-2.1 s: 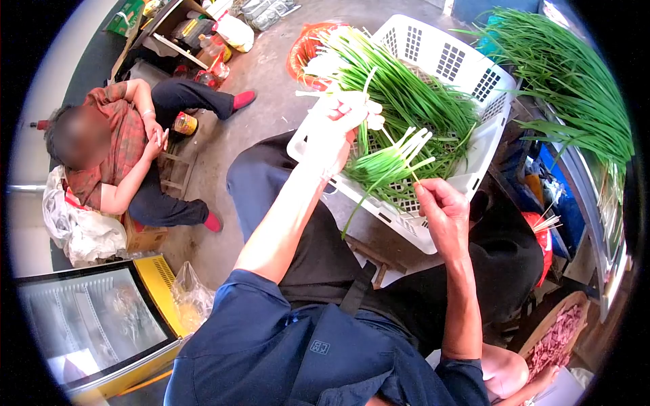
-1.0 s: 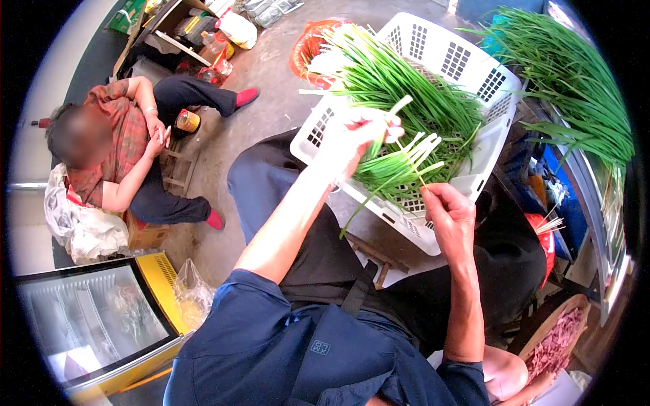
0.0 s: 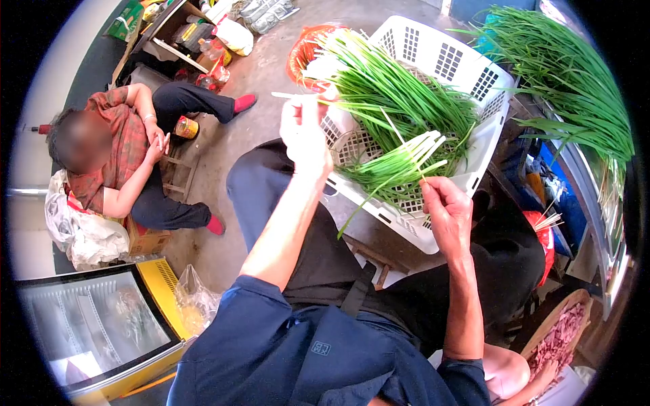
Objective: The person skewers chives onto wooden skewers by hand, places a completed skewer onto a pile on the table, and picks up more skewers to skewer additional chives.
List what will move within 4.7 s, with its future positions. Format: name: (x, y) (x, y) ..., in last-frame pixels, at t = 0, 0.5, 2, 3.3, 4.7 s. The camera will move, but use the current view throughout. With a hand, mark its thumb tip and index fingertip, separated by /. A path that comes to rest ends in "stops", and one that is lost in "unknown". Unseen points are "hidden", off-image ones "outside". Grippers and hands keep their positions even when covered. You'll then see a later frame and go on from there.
single chive stalk: (330, 103) (352, 115) (392, 147) hidden hidden
single chive stalk: hidden hidden hidden (351, 114) (371, 127)
left hand: (311, 97)/(314, 99) (355, 110)/(355, 100) (379, 128)/(383, 127) (351, 104)/(354, 97) (372, 119)/(379, 116)

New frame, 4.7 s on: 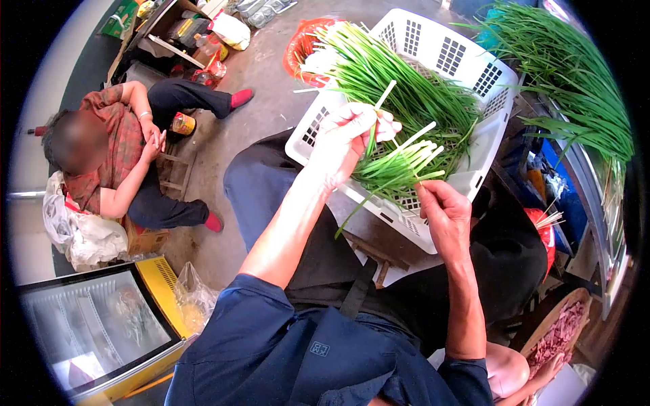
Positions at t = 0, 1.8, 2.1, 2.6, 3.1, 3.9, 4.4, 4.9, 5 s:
wooden skewer threaded with chives: (402, 163) (408, 157) (400, 158) (402, 159) (405, 160) (413, 152) (427, 144) (415, 151) (412, 153)
single chive stalk: hidden (347, 106) (369, 115) (377, 114) (381, 116) hidden hidden hidden hidden
left hand: (374, 116)/(381, 113) (348, 97)/(348, 88) (370, 105)/(371, 106) (374, 105)/(377, 100) (381, 109)/(382, 104) (373, 113)/(374, 115) (346, 92)/(345, 95) (355, 93)/(354, 88) (366, 98)/(366, 94)
right hand: (421, 189)/(417, 189) (427, 187)/(425, 186) (422, 188)/(418, 186) (422, 188)/(419, 186) (422, 189)/(418, 187) (428, 186)/(424, 183) (443, 185)/(443, 172) (436, 185)/(433, 181) (432, 186)/(430, 182)

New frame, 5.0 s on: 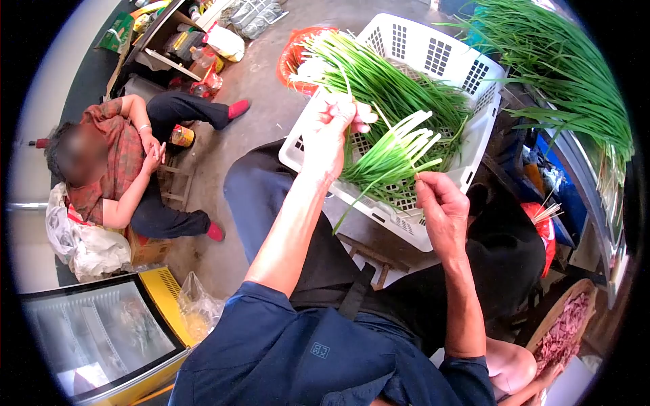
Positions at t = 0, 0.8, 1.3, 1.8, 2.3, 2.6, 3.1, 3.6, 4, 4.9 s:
single chive stalk: (349, 112) (364, 112) (367, 114) (379, 125) hidden hidden hidden hidden hidden hidden
single chive stalk: hidden hidden hidden hidden hidden (320, 85) (297, 84) (343, 108) (364, 109) (366, 114)
left hand: (350, 103)/(350, 98) (363, 105)/(368, 110) (363, 108)/(368, 109) (377, 124)/(383, 123) (321, 87)/(312, 93) (319, 84)/(317, 88) (275, 69)/(277, 72) (344, 100)/(346, 92) (363, 107)/(364, 101) (360, 107)/(366, 108)

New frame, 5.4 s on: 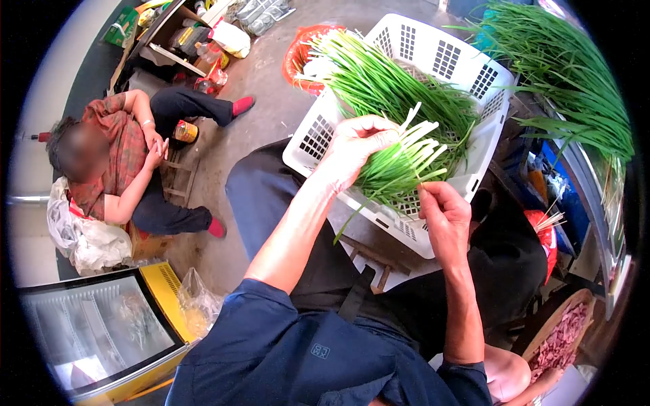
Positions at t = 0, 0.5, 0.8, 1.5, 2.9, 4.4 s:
wooden skewer threaded with chives: (403, 159) (404, 137) (416, 132) (422, 134) (413, 133) (405, 139)
single chive stalk: hidden hidden hidden (378, 42) (362, 89) (380, 99)
left hand: (394, 136)/(398, 132) (369, 101)/(371, 101) (384, 60)/(384, 58) (369, 28)/(369, 32) (367, 79)/(366, 74) (382, 88)/(378, 74)
right hand: (422, 192)/(419, 192) (434, 188)/(433, 187) (443, 185)/(441, 185) (448, 190)/(445, 189) (442, 189)/(439, 188) (435, 192)/(432, 191)

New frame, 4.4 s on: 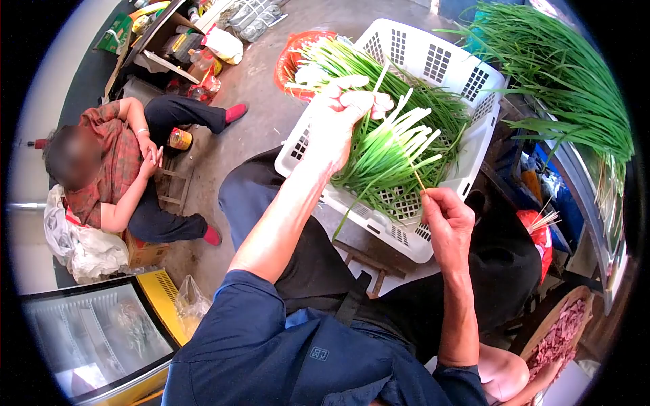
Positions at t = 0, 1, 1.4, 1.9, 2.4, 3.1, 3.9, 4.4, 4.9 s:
wooden skewer threaded with chives: (394, 145) (436, 139) (456, 133) (446, 122) (460, 148) (438, 130) hidden (589, 114) (589, 114)
left hand: (370, 96)/(366, 82) (398, 188)/(421, 150) (397, 180)/(410, 163) (388, 179)/(398, 162) (399, 203)/(413, 188) (392, 185)/(401, 169) (388, 160)/(390, 123) (398, 185)/(405, 163) (398, 193)/(403, 177)
right hand: (425, 198)/(423, 196) (448, 208)/(443, 200) (483, 216)/(478, 213) (484, 240)/(480, 235) (468, 214)/(464, 208) (470, 223)/(467, 219) unknown

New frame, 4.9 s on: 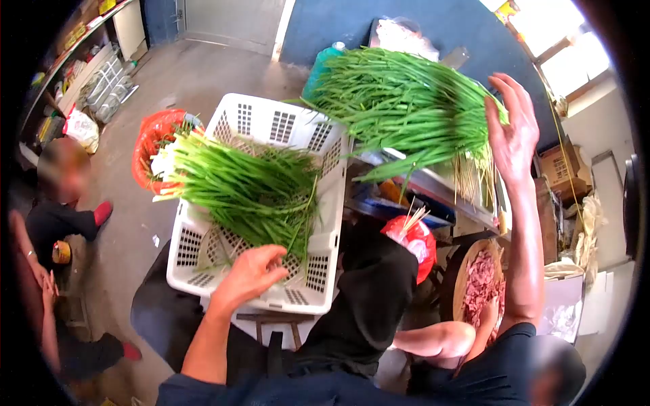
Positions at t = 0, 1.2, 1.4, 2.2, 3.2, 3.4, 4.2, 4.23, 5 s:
bunch of wooden skewers: hidden (413, 65) (411, 66) (407, 53) (457, 28) (477, 37) (504, 59) (503, 58) (293, 89)
left hand: (285, 271)/(282, 255) (268, 212)/(266, 205) (269, 212)/(266, 207) (270, 221)/(267, 213) (275, 258)/(273, 247) (278, 269)/(276, 256) (484, 82)/(481, 60) (484, 79)/(480, 64) (327, 47)/(345, 57)
right hand: (493, 97)/(495, 79) (419, 74)/(423, 75) (411, 77)/(414, 76) (409, 59)/(416, 60) (478, 5)/(472, 9) (497, 18)/(488, 20) (526, 53)/(515, 50) (522, 52)/(511, 50) (433, 200)/(419, 184)

